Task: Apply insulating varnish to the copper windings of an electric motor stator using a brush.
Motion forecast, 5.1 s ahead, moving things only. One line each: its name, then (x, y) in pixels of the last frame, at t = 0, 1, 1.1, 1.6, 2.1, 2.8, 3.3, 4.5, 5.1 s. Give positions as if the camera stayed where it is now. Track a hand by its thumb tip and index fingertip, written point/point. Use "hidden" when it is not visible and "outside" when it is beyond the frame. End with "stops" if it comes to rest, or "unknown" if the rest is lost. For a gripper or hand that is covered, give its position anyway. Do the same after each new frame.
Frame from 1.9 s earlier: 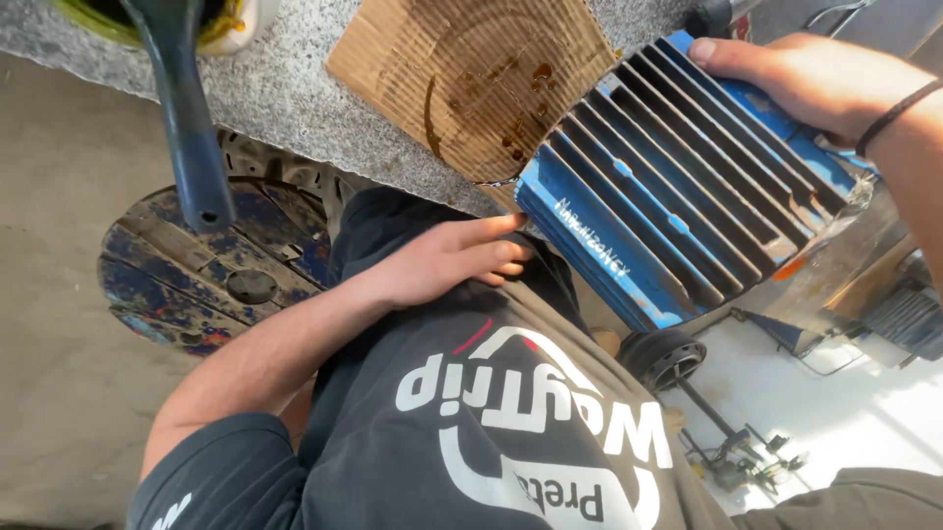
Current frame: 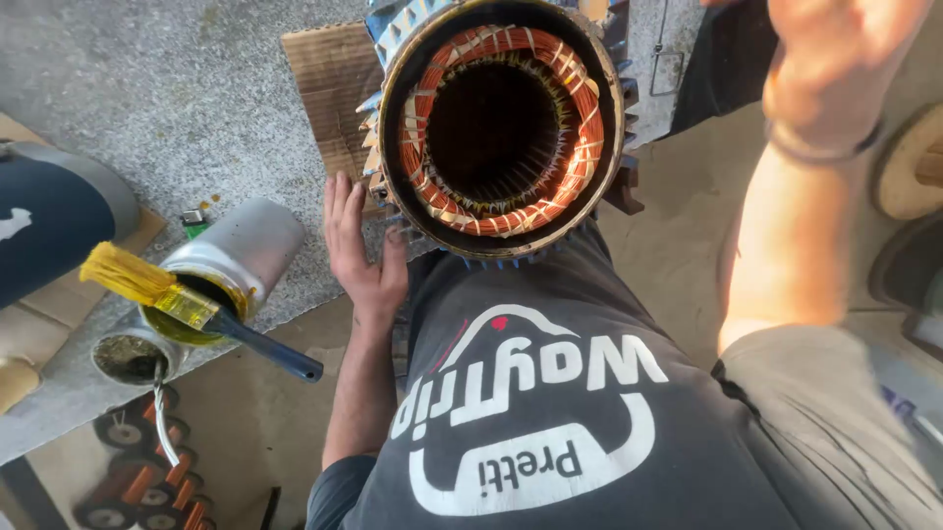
silver varnish jar: (224, 272) (224, 272) (224, 272) (254, 275) (297, 277) (311, 288) (270, 293) (344, 196) (301, 179)
paintbrush with blue handle: (199, 312) (199, 312) (199, 312) (229, 325) (313, 342) (289, 347) (338, 357) (493, 224) (573, 159)
left hand: (394, 225)/(354, 184) (336, 341)/(285, 358) (329, 332)/(255, 368) (289, 299)/(140, 314) (288, 326)/(174, 293) (289, 329)/(196, 313) (260, 326)/(171, 345) (355, 241)/(299, 228) (335, 217)/(214, 205)
right hand: (741, 2)/outside (639, 286)/(619, 267) (592, 326)/(562, 305) (286, 400)/(242, 424) (343, 422)/(356, 378) (251, 391)/(220, 387) (298, 386)/(275, 374) (505, 284)/(549, 223) (643, 220)/(633, 170)

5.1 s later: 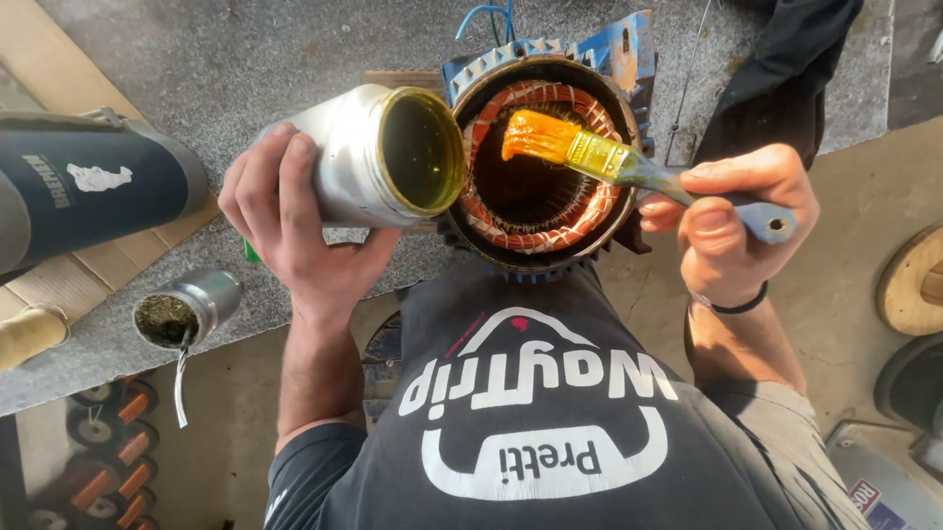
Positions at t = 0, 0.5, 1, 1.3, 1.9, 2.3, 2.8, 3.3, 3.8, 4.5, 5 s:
silver varnish jar: (368, 158) (325, 166) (311, 166) (288, 171) (303, 166) (327, 165) (299, 142) (312, 164) (338, 158) (326, 129) (310, 136)
paintbrush with blue handle: (641, 172) (632, 136) (569, 159) (623, 128) (556, 146) (577, 117) (631, 130) (480, 204) (482, 212) (617, 122) (667, 134)
left hand: (403, 187)/(308, 139) (374, 198)/(250, 139) (362, 198)/(244, 131) (347, 201)/(225, 135) (351, 202)/(241, 131) (344, 199)/(266, 135) (328, 173)/(251, 118) (342, 183)/(289, 170) (364, 173)/(326, 170) (362, 161)/(280, 114) (352, 168)/(228, 121)
right hand: (720, 223)/(706, 184) (670, 129)/(674, 128) (587, 144)/(587, 144) (634, 97)/(641, 102) (542, 157)/(547, 161) (616, 98)/(613, 111) (704, 140)/(692, 132) (478, 258)/(512, 215) (479, 243)/(481, 189) (697, 135)/(720, 102) (689, 149)/(749, 127)

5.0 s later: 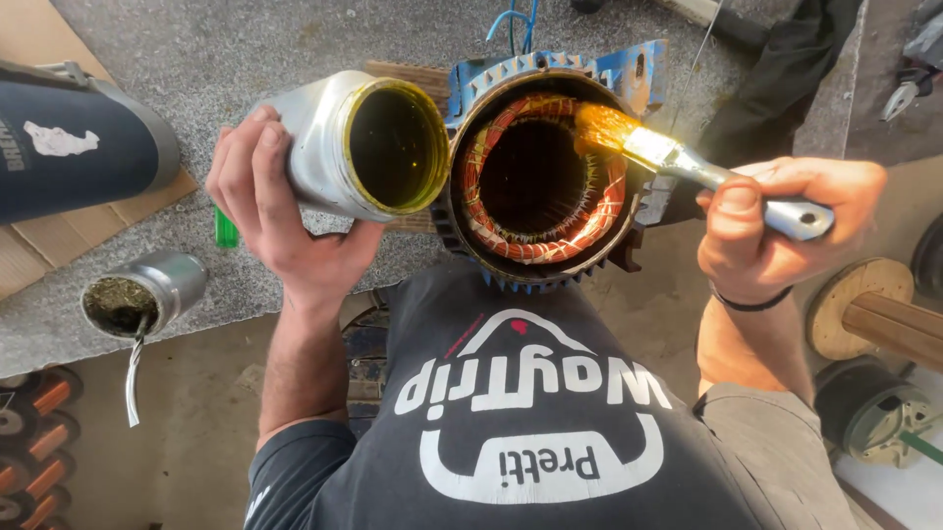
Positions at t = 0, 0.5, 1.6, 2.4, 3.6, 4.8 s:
silver varnish jar: (354, 147) (350, 150) (336, 159) (342, 162) (357, 183) (404, 212)
paintbrush with blue handle: (693, 169) (715, 153) (705, 114) (700, 50) (681, 224) (626, 195)
left hand: (387, 179)/(277, 128) (390, 178)/(268, 129) (383, 181)/(258, 124) (388, 184)/(269, 121) (394, 207)/(298, 137) (416, 240)/(353, 165)
right hand: (727, 191)/(780, 174) (731, 154)/(782, 143) (716, 77)/(730, 66) (738, 55)/(729, 64) (705, 221)/(729, 223) (602, 164)/(647, 168)

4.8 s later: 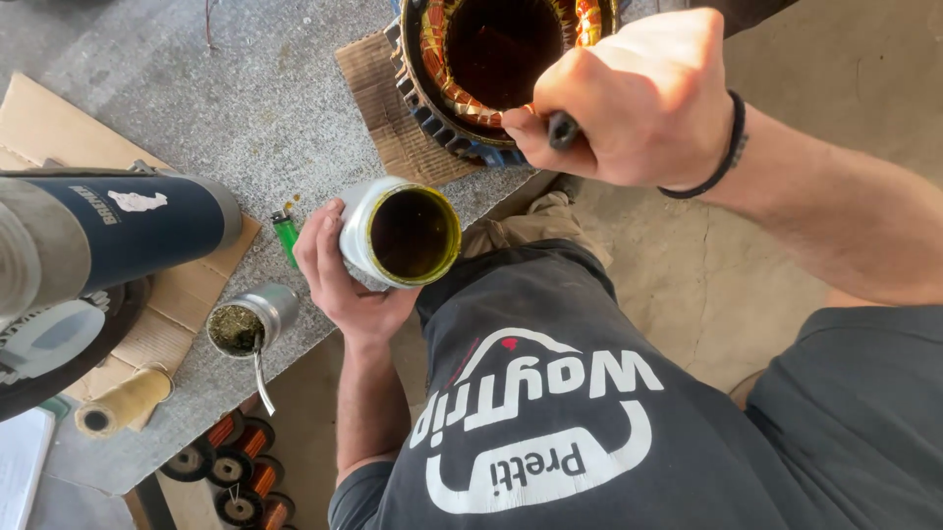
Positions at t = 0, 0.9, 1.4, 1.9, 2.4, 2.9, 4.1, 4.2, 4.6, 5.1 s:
silver varnish jar: (398, 233) (403, 241) (401, 237) (396, 170) (299, 151) (300, 152) (310, 154) (305, 155) (314, 157) (302, 156)
paintbrush with blue handle: (560, 130) (495, 268) (491, 240) (540, 159) (608, 120) (644, 69) (402, 85) (414, 25) (476, 97) (457, 65)
left hand: (423, 251)/(334, 213) (431, 248)/(375, 252) (422, 244)/(374, 240) (417, 201)/(353, 171) (336, 176)/(228, 144) (339, 174)/(235, 131) (349, 180)/(253, 134) (349, 181)/(248, 134) (349, 185)/(255, 138) (343, 187)/(247, 138)
right hand: (524, 113)/(566, 94) (480, 287)/(491, 253) (515, 272)/(524, 230) (610, 157)/(639, 128) (700, 106)/(731, 103) (675, 92)/(711, 96) (417, 81)/(461, 76) (449, 11)/(483, 22) (485, 86)/(522, 66) unknown

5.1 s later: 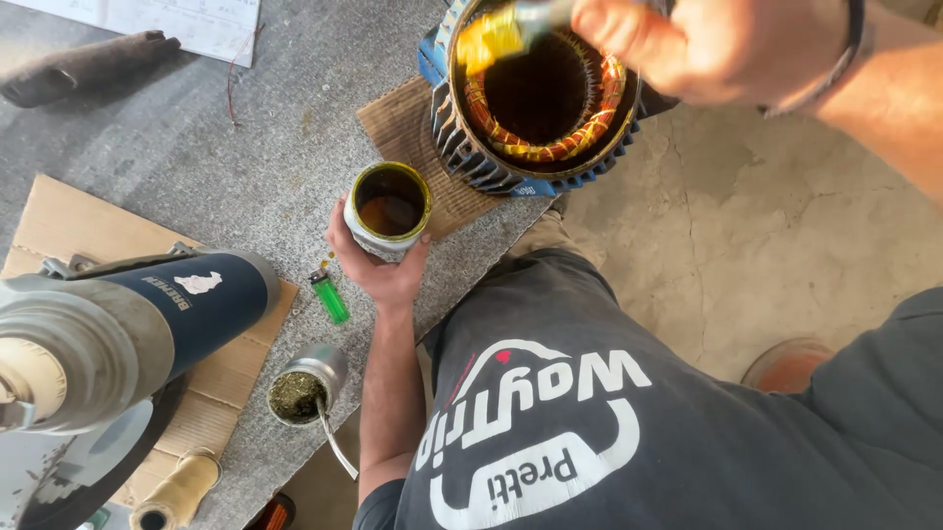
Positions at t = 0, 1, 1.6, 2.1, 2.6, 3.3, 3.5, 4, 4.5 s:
silver varnish jar: (387, 211) (380, 211) (384, 210) (380, 212) (353, 219) (359, 220) (361, 220) (357, 217) (365, 218)
paintbrush with blue handle: (596, 102) (560, 49) outside (565, 121) outside (539, 34) (607, 1) (540, 78) (577, 52)
left hand: (425, 232)/(340, 204) (417, 229)/(332, 205) (423, 230)/(341, 204) (418, 233)/(335, 205) (405, 234)/(316, 208) (405, 234)/(319, 210) (409, 232)/(322, 210) (406, 227)/(330, 211) (416, 228)/(330, 207)

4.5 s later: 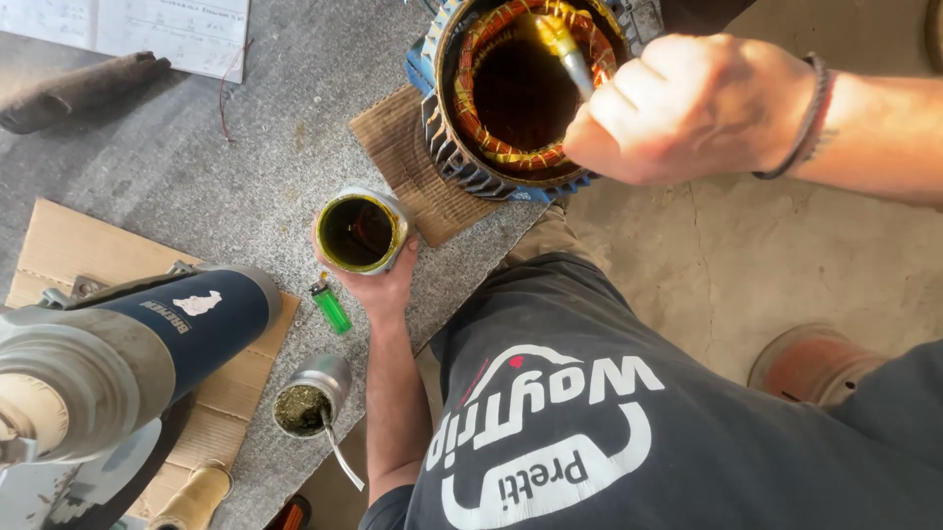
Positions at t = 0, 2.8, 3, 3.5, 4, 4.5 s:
silver varnish jar: (362, 231) (376, 270) (397, 283) (391, 244) (386, 252) (381, 246)
paintbrush with blue handle: (578, 71) (708, 60) (738, 111) (715, 110) (691, 122) (613, 188)
left hand: (414, 239)/(326, 221) (430, 271)/(379, 256) (437, 266)/(346, 267) (443, 246)/(344, 231) (441, 250)/(342, 233) (442, 242)/(344, 226)
right hand: (608, 116)/(632, 127) (846, 9)/(821, 50) (879, 83)/(802, 72) (803, 77)/(804, 42) (705, 146)/(725, 82) (628, 234)/(647, 173)

